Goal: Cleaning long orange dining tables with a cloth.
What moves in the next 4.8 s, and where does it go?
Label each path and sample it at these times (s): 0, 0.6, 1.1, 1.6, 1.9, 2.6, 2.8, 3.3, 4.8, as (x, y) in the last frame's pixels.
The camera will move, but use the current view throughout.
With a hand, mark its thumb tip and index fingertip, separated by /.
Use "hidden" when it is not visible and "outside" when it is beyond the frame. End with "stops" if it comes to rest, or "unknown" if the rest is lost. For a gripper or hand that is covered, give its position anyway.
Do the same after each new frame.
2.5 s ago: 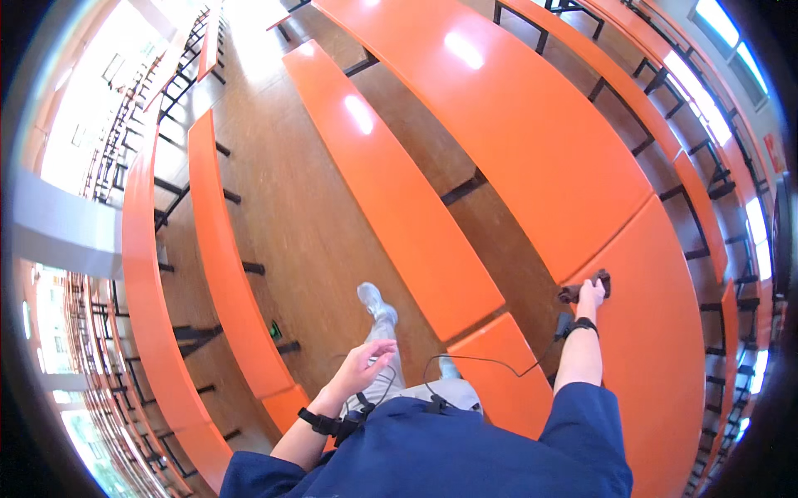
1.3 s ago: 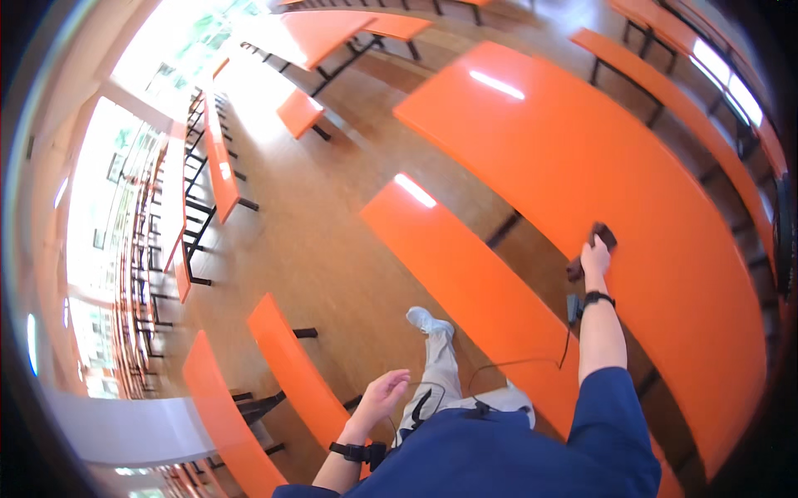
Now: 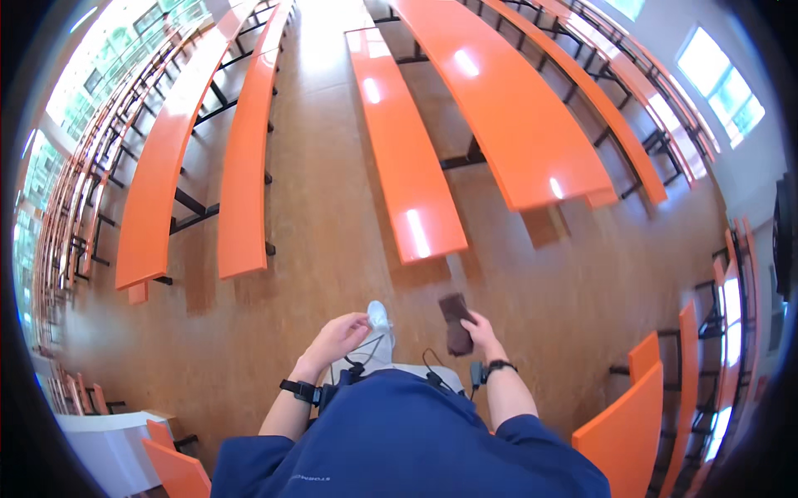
dark brown cleaning cloth: (456, 324) (462, 297) (427, 145) (406, 140) (400, 107) (367, 51) (365, 35) (362, 8) hidden
left hand: (365, 330)/(367, 319) (335, 184)/(338, 182) (311, 123)/(311, 123) (310, 65)/(312, 66) (306, 55)/(306, 58) (308, 19)/(309, 22) (307, 18)/(308, 21) (310, 4)/(311, 7) outside
right hand: (461, 321)/(461, 310) (462, 286)/(465, 285) (428, 142)/(430, 140) (402, 143)/(404, 145) (397, 108)/(400, 111) (363, 50)/(367, 53) (358, 60)/(362, 64) (361, 7)/(363, 8) outside/(345, 0)

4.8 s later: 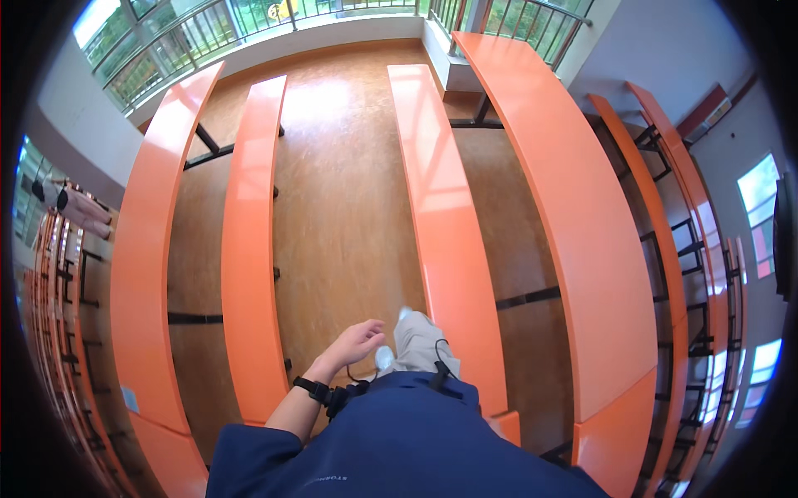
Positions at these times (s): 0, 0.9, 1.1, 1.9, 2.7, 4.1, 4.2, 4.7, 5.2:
dark brown cleaning cloth: hidden (455, 152) (448, 198) (436, 92) (448, 123) (393, 102) (390, 87) (425, 104) (419, 81)
left hand: (381, 334)/(381, 323) (370, 107)/(372, 109) (362, 83)/(364, 85) (337, 52)/(335, 58) (367, 46)/(368, 51) (383, 73)/(382, 78) (375, 70)/(374, 75) (368, 69)/(367, 74) (373, 72)/(372, 77)
right hand: (471, 420)/(471, 417) (458, 151)/(459, 150) (448, 194)/(449, 197) (433, 95)/(438, 93) (446, 120)/(455, 125) (387, 97)/(393, 102) (385, 83)/(390, 88) (424, 101)/(430, 106) (416, 86)/(417, 83)

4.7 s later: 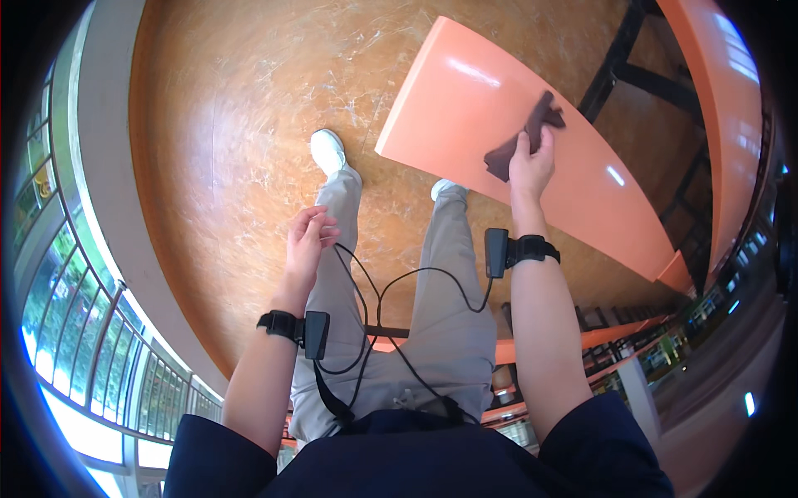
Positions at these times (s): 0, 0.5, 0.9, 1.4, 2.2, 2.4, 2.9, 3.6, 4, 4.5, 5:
dark brown cleaning cloth: (526, 136) (398, 58) (552, 127) (512, 210) (475, 114) (352, 141) (482, 153) (589, 206) (537, 110) (395, 58) (333, 37)
left hand: (320, 213)/(326, 208) (340, 201)/(345, 196) (385, 206)/(387, 202) (485, 223)/(482, 219) (336, 150)/(328, 151) (333, 154)/(330, 150) (370, 163)/(359, 159) (511, 211)/(502, 199) (442, 70)/(437, 66) (396, 45)/(381, 49) (334, 16)/(312, 8)
right hand: (516, 131)/(532, 122) (423, 85)/(405, 69) (548, 149)/(552, 128) (506, 218)/(518, 205) (461, 129)/(470, 109) (362, 167)/(358, 146) (499, 166)/(502, 151) (587, 207)/(596, 204) (521, 112)/(535, 101) (386, 89)/(395, 61) (529, 199)/(536, 186)

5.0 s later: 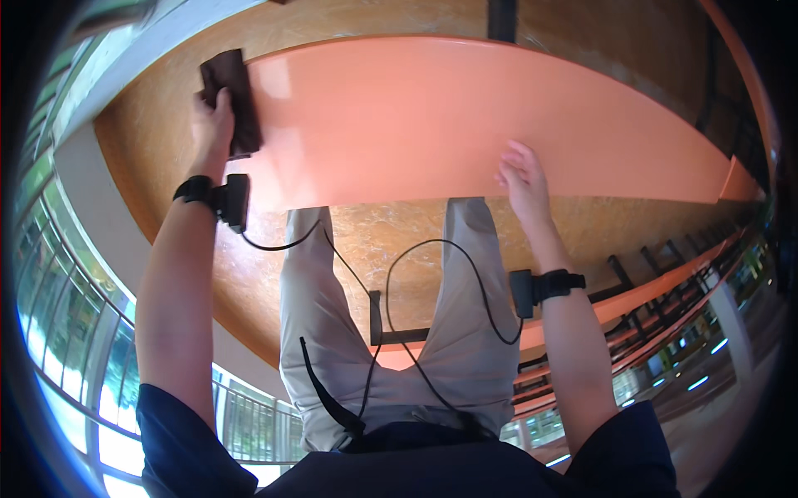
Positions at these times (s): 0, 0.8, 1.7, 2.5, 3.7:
dark brown cleaning cloth: (234, 103) (469, 57) (241, 191) (314, 179) (275, 170)
left hand: (221, 90)/(205, 92) (481, 60)/(457, 25) (225, 167)/(231, 171) (284, 169)/(307, 169) (259, 154)/(257, 154)
right hand: (498, 162)/(505, 142) (523, 189)/(531, 174) (474, 129)/(488, 125) (513, 160)/(511, 149) (560, 131)/(557, 128)

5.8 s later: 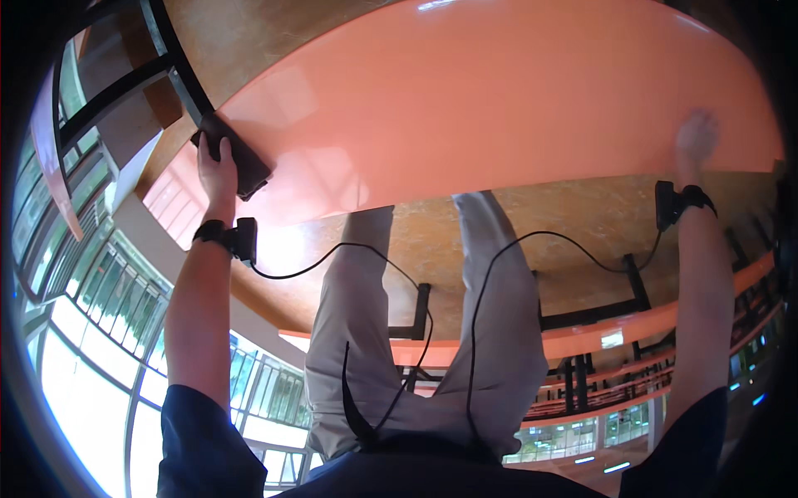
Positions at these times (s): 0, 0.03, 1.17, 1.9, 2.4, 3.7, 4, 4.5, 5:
dark brown cleaning cloth: (234, 157) (222, 161) (275, 225) (453, 137) (242, 227) outside outside (583, 25) (534, 179)
left hand: (230, 132)/(208, 125) (219, 135)/(197, 128) (269, 204)/(245, 193) (449, 153)/(443, 115) (227, 219)/(211, 212) outside outside (585, 12)/outside (512, 197)/(540, 188)
right hand: (699, 112)/(713, 111) (691, 105)/(704, 106) (679, 91)/(697, 94) (683, 93)/(702, 97) (689, 93)/(703, 97) (663, 78)/(689, 76) (670, 79)/(695, 78) (667, 79)/(694, 79) (665, 86)/(691, 85)

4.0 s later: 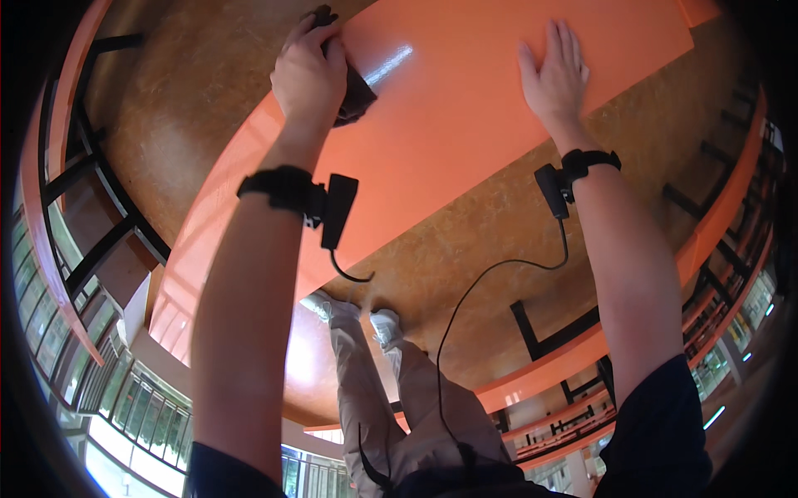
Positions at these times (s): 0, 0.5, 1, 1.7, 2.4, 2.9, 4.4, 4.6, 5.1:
dark brown cleaning cloth: (342, 75) (368, 78) (421, 236) (365, 89) (348, 104) (544, 90) outside (375, 27) (189, 222)
left hand: (337, 44)/(333, 35) (365, 64)/(360, 25) (405, 262)/(428, 244) (372, 71)/(376, 50) (347, 104)/(353, 82) (536, 113)/(553, 85) outside (376, 5)/(369, 1) (187, 204)/(180, 201)
right hand: (524, 49)/(553, 24) (518, 51)/(550, 26) (519, 61)/(551, 35) (513, 57)/(548, 33) (614, 15)/outside (609, 15)/outside unknown

